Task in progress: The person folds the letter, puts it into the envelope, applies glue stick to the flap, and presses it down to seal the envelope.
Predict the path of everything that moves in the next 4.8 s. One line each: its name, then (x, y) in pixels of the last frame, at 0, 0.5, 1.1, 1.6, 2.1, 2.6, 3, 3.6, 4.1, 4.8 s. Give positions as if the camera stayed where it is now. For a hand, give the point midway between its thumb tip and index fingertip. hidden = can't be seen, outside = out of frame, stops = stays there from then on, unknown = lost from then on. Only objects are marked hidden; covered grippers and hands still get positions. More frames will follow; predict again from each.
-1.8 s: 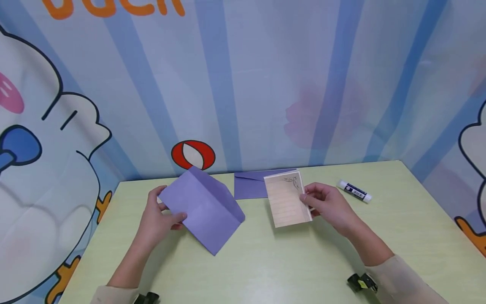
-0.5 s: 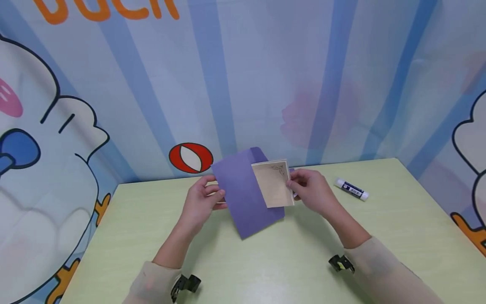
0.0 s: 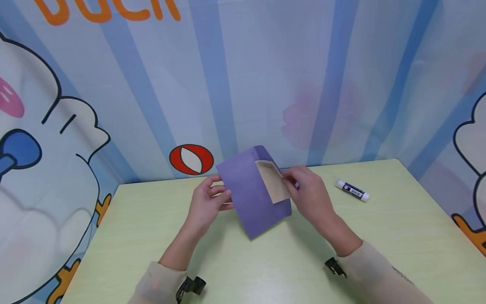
purple envelope: (251, 193) (251, 194) (256, 195) (260, 199) (257, 194) (244, 179) (245, 179) (255, 180) (258, 190) (262, 216)
left hand: (231, 182) (232, 183) (236, 183) (238, 184) (234, 182) (221, 181) (229, 186) (229, 190) (222, 189) (225, 211)
right hand: (278, 179) (278, 179) (273, 187) (270, 190) (271, 184) (285, 173) (282, 180) (284, 182) (287, 187) (293, 203)

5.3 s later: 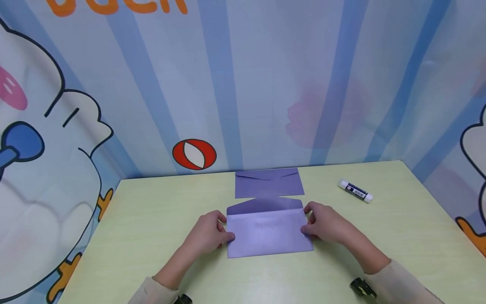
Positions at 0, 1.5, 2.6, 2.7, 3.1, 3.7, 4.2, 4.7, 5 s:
glue stick: (356, 192) (356, 192) (350, 188) (349, 188) (337, 179) (286, 186) (263, 197) (257, 198) (254, 195)
translucent glue stick cap: (344, 185) (344, 185) (342, 185) (342, 185) (330, 175) (286, 173) (271, 187) (269, 192) (265, 191)
left hand: (231, 224) (227, 199) (236, 187) (236, 187) (238, 187) (249, 191) (260, 197) (256, 197) (253, 194)
right hand: (298, 217) (313, 198) (342, 191) (342, 191) (326, 181) (282, 183) (262, 194) (260, 195) (264, 186)

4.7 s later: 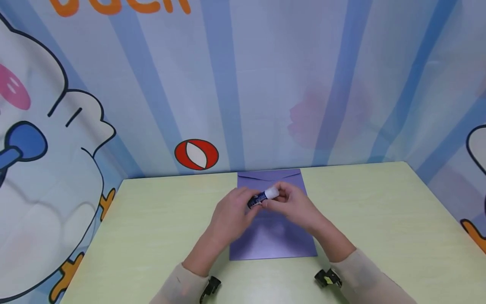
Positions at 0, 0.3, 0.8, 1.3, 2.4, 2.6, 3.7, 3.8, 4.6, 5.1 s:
glue stick: (260, 198) (257, 196) (257, 197) (257, 197) (257, 197) (257, 197) (251, 192) (250, 190) stops
translucent glue stick cap: (272, 193) (269, 191) (270, 194) (270, 195) (271, 196) (273, 196) (281, 188) (285, 185) (340, 175) (342, 180)
left hand: (259, 198) (255, 194) (256, 195) (254, 194) (254, 195) (254, 195) (250, 190) (249, 189) stops
right hand: (263, 196) (267, 187) (267, 190) (269, 187) (267, 193) (267, 191) (275, 186) (280, 183) (329, 172) (335, 177)

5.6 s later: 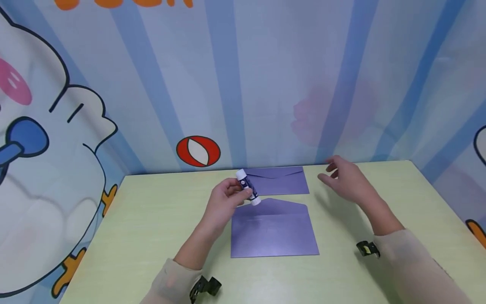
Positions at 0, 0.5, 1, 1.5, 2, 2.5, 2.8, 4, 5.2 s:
right hand: (315, 168) (265, 191) (259, 195) stops

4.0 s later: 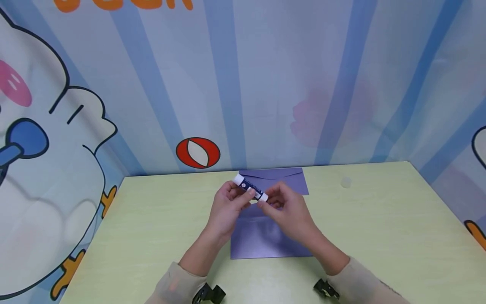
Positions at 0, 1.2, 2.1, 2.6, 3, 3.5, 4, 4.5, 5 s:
glue stick: (251, 188) (251, 189) (278, 176) (295, 182) (293, 196) (288, 210) (281, 219) (267, 220) (260, 220)
left hand: (250, 184) (251, 185) (251, 185) (249, 201) (251, 221) (251, 228) (251, 229) unknown
right hand: (260, 197) (260, 194) (279, 175) (293, 179) (290, 193) (284, 206) (276, 215) (263, 216) (257, 216)

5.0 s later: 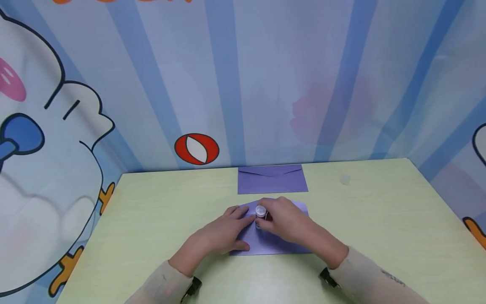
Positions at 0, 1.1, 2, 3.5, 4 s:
glue stick: (260, 217) (290, 206) (269, 217) (290, 195) (284, 177)
left hand: (251, 225) (252, 226) (252, 225) (251, 225) (255, 200)
right hand: (256, 213) (287, 204) (267, 213) (287, 192) (286, 176)

